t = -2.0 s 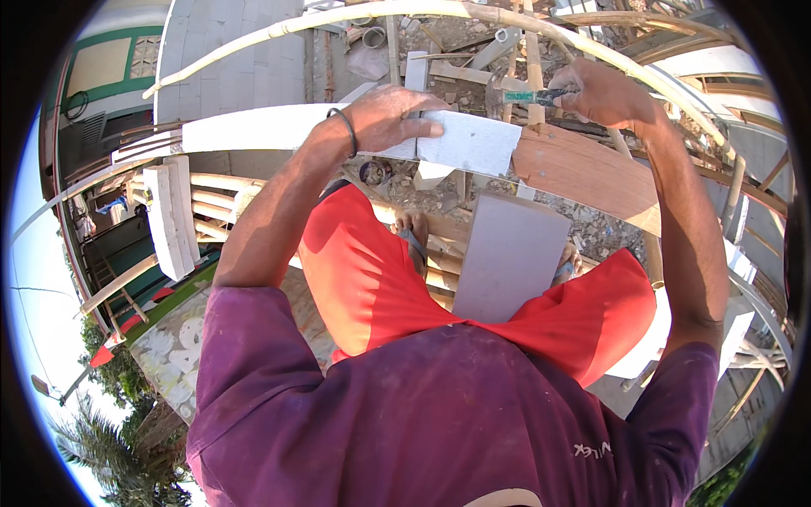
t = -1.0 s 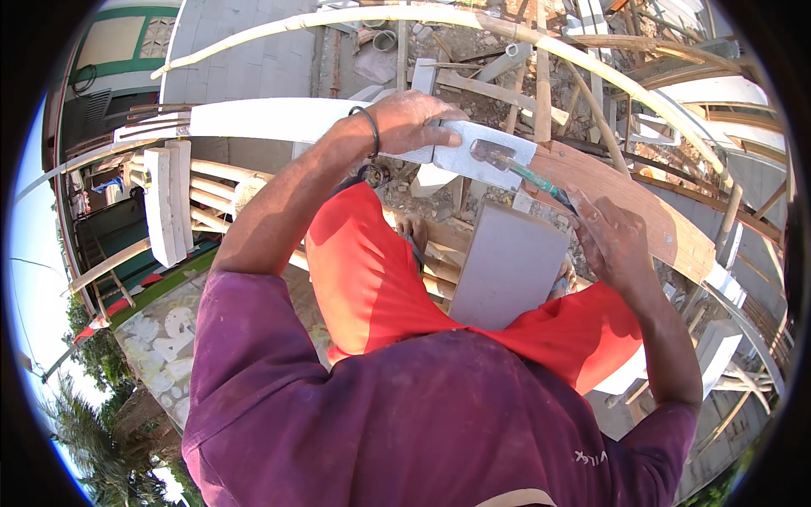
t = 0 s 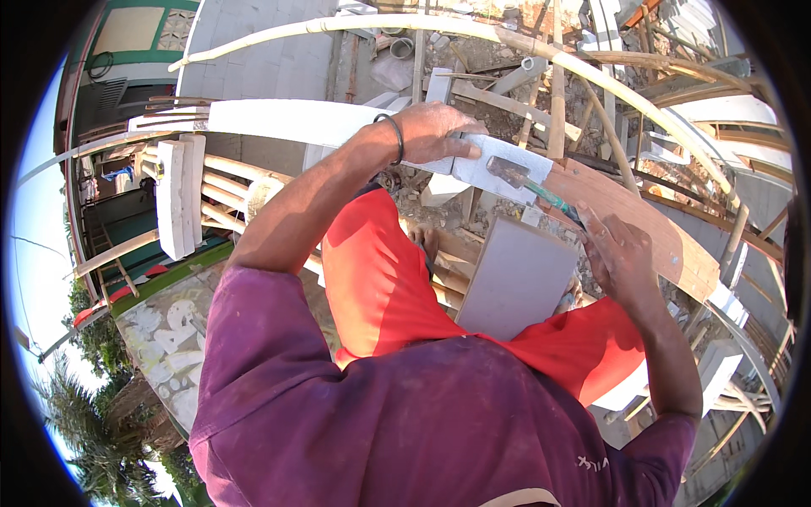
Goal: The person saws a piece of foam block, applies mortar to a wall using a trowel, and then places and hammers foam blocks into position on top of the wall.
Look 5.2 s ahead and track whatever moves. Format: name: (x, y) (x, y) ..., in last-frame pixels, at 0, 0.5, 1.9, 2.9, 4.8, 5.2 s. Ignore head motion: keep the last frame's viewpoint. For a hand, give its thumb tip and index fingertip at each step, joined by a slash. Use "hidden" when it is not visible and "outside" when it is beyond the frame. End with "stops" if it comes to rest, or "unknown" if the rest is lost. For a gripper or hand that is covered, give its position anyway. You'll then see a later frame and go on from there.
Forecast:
green-handled hammer: (533, 188) (535, 198) (737, 327) (667, 383) stops
left hand: (477, 155)/(479, 134) (473, 153)/(480, 136) (552, 140)/(538, 109) (622, 204)/(583, 161) (621, 210)/(582, 166) unknown
right hand: (588, 242)/(580, 201) (587, 247)/(582, 206) (690, 342)/(673, 350) (643, 387)/(641, 385) stops

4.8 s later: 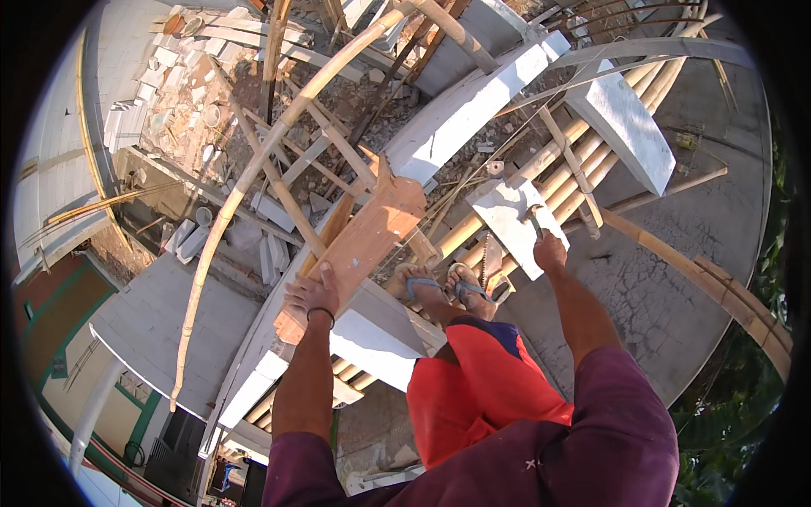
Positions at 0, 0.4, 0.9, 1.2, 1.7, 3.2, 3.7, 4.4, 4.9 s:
green-handled hammer: (536, 223) (536, 223) (537, 220) (536, 220) (537, 222) (555, 222) (589, 175) stops
short white foam block with broken edge: (516, 224) (516, 224) (516, 224) (516, 224) (516, 224) (516, 224) (516, 224) (523, 223) (539, 206)
right hand: (541, 239)/(544, 235) (542, 237)/(545, 231) (543, 236)/(546, 229) (544, 237)/(547, 230) (545, 238)/(547, 232) (558, 238)/(565, 239) (585, 183)/(583, 193) (503, 258)/(520, 237) (520, 229)/(508, 207)

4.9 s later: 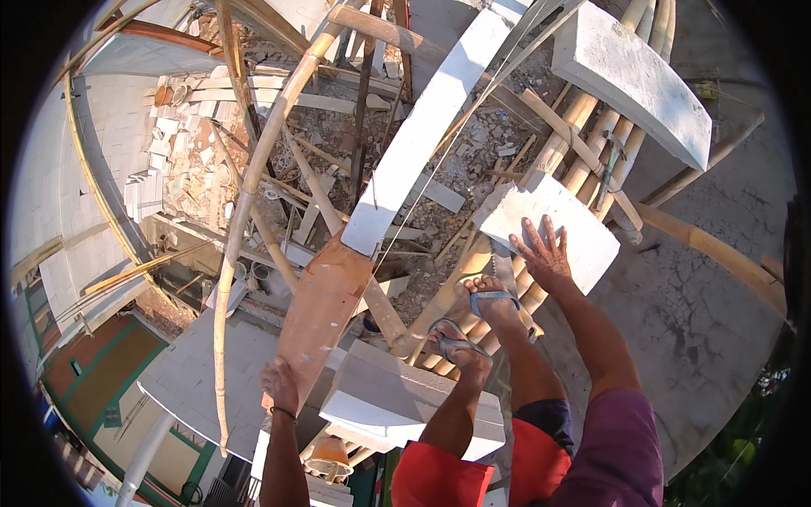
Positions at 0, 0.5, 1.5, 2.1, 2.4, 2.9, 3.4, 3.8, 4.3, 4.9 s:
mortar bucket with trowel in it: (328, 459) (328, 459) (328, 459) (328, 459) (328, 459) (328, 459) (328, 459) (329, 460) (329, 459) (357, 451)
left hand: (280, 360)/(265, 365) (290, 349)/(271, 356) (297, 348)/(279, 357) (286, 330)/(272, 335) (278, 357)/(261, 357) (378, 458)/(385, 452) (349, 463)/(356, 451) (345, 458)/(346, 448) (342, 457)/(341, 450) (381, 436)/(380, 432)
right hand: (533, 261)/(512, 238) (540, 314)/(552, 286) (572, 474)/(574, 450) (646, 399)/(647, 387) (390, 467)/(385, 445) (366, 435)/(350, 432) (376, 418)/(362, 409) (377, 416)/(365, 404) stops

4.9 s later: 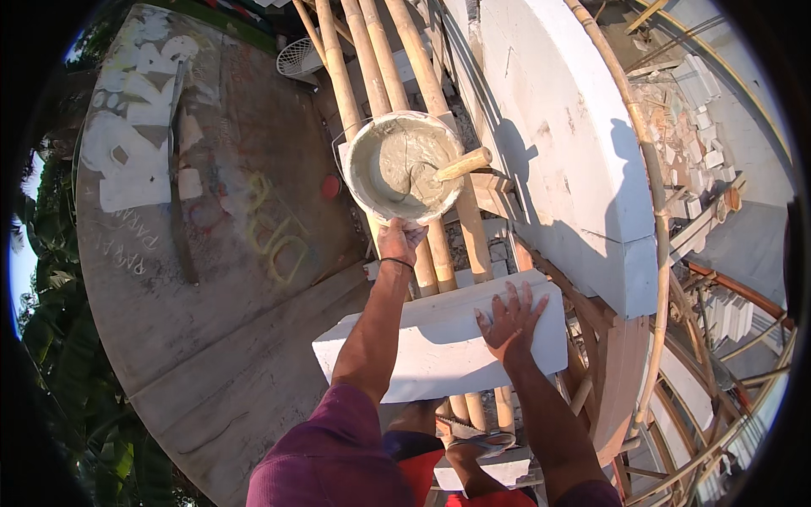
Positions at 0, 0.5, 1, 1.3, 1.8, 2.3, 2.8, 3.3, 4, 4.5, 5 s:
mortar bucket with trowel in it: (404, 167) (416, 207) (398, 190) (409, 191) (441, 219) (540, 364) outside outside (494, 505) stops
left hand: (401, 217)/(405, 216) (407, 246)/(410, 251) (351, 195)/(346, 200) (360, 162)/(363, 168) (385, 140)/(365, 177) (479, 313)/(408, 375) outside outside outside (620, 438)/(634, 421) (613, 414)/(617, 399)
right hand: (480, 313)/(497, 298) (474, 313)/(491, 296) (508, 290)/(498, 267) (525, 290)/(508, 263) (476, 459)/(490, 446) outside outside outside outside (591, 446)/(591, 444) (582, 430)/(585, 431)

